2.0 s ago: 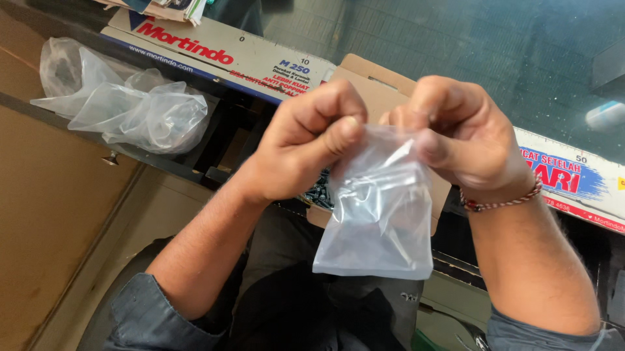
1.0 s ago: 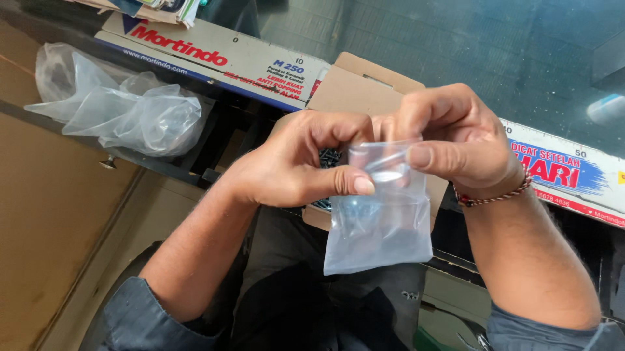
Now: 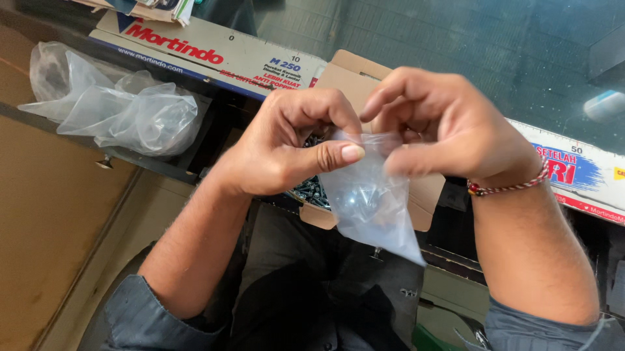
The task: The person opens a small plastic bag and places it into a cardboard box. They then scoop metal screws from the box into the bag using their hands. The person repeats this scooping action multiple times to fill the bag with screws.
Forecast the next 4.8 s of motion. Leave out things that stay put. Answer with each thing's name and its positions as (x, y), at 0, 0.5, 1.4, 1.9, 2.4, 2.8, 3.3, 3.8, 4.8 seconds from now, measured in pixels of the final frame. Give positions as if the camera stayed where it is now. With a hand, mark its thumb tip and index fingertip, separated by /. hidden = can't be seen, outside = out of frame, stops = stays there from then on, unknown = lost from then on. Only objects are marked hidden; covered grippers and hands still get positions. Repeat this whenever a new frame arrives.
small clear plastic bag: (371, 195) (381, 197) (359, 213) (378, 206) (374, 129) (344, 96) (350, 133) (327, 148) (328, 152)
left hand: (362, 155)/(348, 153) (372, 154)/(351, 169) (346, 146)/(341, 167) (369, 138)/(357, 156) (353, 85)/(339, 110) (291, 35)/(292, 68) (365, 144)/(356, 150) (317, 146)/(314, 161) (303, 157)/(300, 171)
right hand: (381, 168)/(369, 115) (383, 147)/(390, 104) (391, 150)/(383, 117) (395, 144)/(383, 108) (392, 133)/(404, 14) (383, 104)/(383, 119) (370, 170)/(368, 145) (353, 152)/(361, 156) (359, 156)/(364, 155)

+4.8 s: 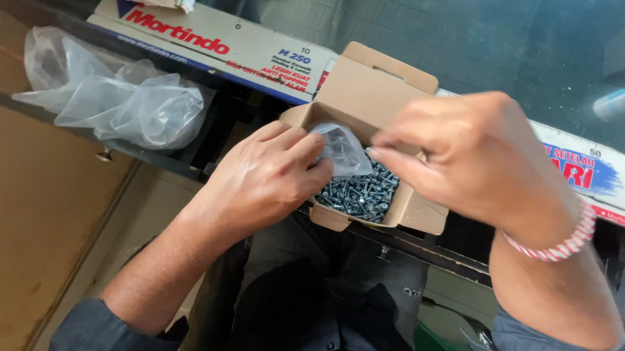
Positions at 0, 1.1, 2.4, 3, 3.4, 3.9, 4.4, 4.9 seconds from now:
right hand: (375, 156)/(380, 155) (357, 199)/(380, 193) (364, 204)/(366, 205) (372, 197)/(372, 197) (350, 202)/(370, 196) (355, 194)/(358, 194) (364, 205)/(380, 194) (372, 208)/(371, 214)

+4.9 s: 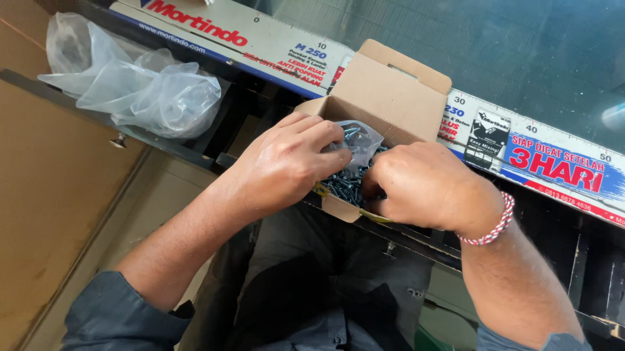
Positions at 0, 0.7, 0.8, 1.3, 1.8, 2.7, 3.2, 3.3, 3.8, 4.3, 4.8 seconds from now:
small clear plastic bag: (357, 143) (355, 139) (353, 141) (355, 141) (356, 139) (353, 108) (348, 101) (348, 104) (357, 100) (348, 102) (358, 113)
left hand: (336, 151)/(336, 158) (336, 155)/(334, 159) (335, 154)/(330, 159) (333, 154)/(327, 163) (331, 151)/(329, 162) (314, 120)/(328, 127) (323, 129)/(325, 138) (325, 127)/(326, 136) (320, 127)/(339, 129) (324, 131)/(329, 135) (331, 135)/(336, 137)
right hand: (383, 201)/(381, 207) (380, 133)/(377, 128) (385, 159)/(384, 166) (367, 199)/(356, 186) (366, 190)/(380, 194) (358, 195)/(353, 177) (346, 188)/(371, 188) (365, 191)/(392, 200) (336, 181)/(338, 169) (340, 181)/(346, 178) (369, 199)/(387, 202)

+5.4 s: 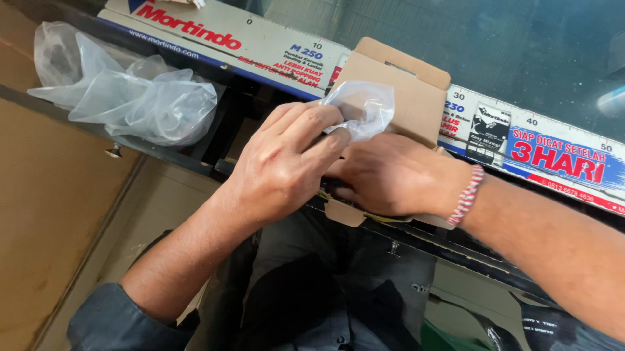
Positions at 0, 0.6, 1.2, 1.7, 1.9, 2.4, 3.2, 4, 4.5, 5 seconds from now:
small clear plastic bag: (362, 108) (359, 105) (358, 107) (356, 104) (350, 104) (354, 109) (353, 110) (351, 150) (358, 153) (351, 140)
left hand: (332, 133)/(344, 138) (323, 128)/(334, 139) (323, 125)/(336, 133) (322, 129)/(333, 134) (317, 128)/(326, 135) (321, 129)/(325, 138) (331, 133)/(325, 145) (345, 163)/(346, 153) (349, 145)/(335, 165) (355, 154)/(337, 175)
right hand: (335, 186)/(339, 182) (332, 183)/(341, 179) (379, 197)/(393, 197) (328, 183)/(334, 178) (343, 187)/(360, 182) (338, 182)/(347, 189) (368, 195)/(370, 181) (361, 151)/(365, 125) (362, 145)/(384, 134) (359, 168)/(380, 165)

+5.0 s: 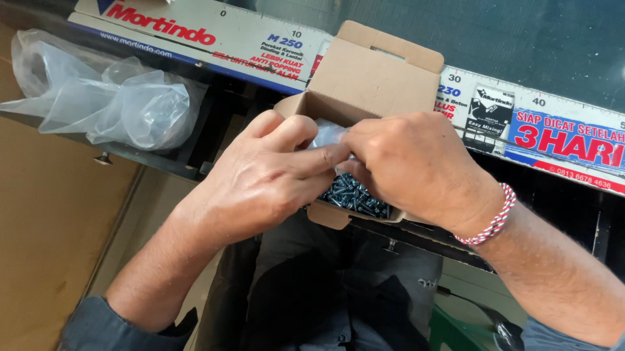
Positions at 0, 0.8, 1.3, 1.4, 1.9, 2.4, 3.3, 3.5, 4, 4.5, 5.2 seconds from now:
small clear plastic bag: (330, 138) (332, 149) (333, 145) (330, 143) (330, 148) (325, 151) (323, 151) (327, 150) (323, 150) (328, 151) (323, 151)
left hand: (329, 156)/(312, 180) (294, 169)/(306, 179) (308, 167)/(320, 171) (312, 167)/(318, 170) (324, 199)/(310, 177) (319, 207)/(319, 170) stops
right hand: (345, 166)/(366, 162) (353, 162)/(358, 161) (372, 199)/(396, 182) (371, 196)/(396, 187) (377, 195)/(396, 190) (372, 184)/(395, 188) (366, 207)/(374, 179) (370, 206)/(396, 196) (346, 155)/(349, 153) (375, 196)/(398, 194) (332, 137)/(335, 142)

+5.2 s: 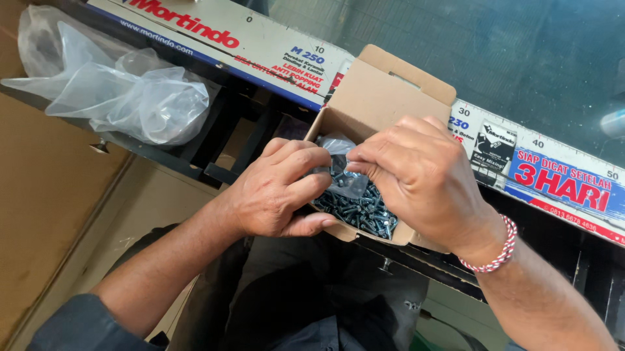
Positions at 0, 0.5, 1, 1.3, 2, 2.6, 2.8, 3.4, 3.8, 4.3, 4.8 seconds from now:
right hand: (353, 156)/(356, 162) (365, 160)/(355, 148) (378, 209)/(400, 216) (377, 186)/(390, 190) (384, 194)/(404, 200) (383, 191)/(404, 201) (389, 185)/(400, 197) (368, 190)/(369, 180) (379, 196)/(387, 192) (360, 191)/(368, 190) (379, 189)/(387, 188)

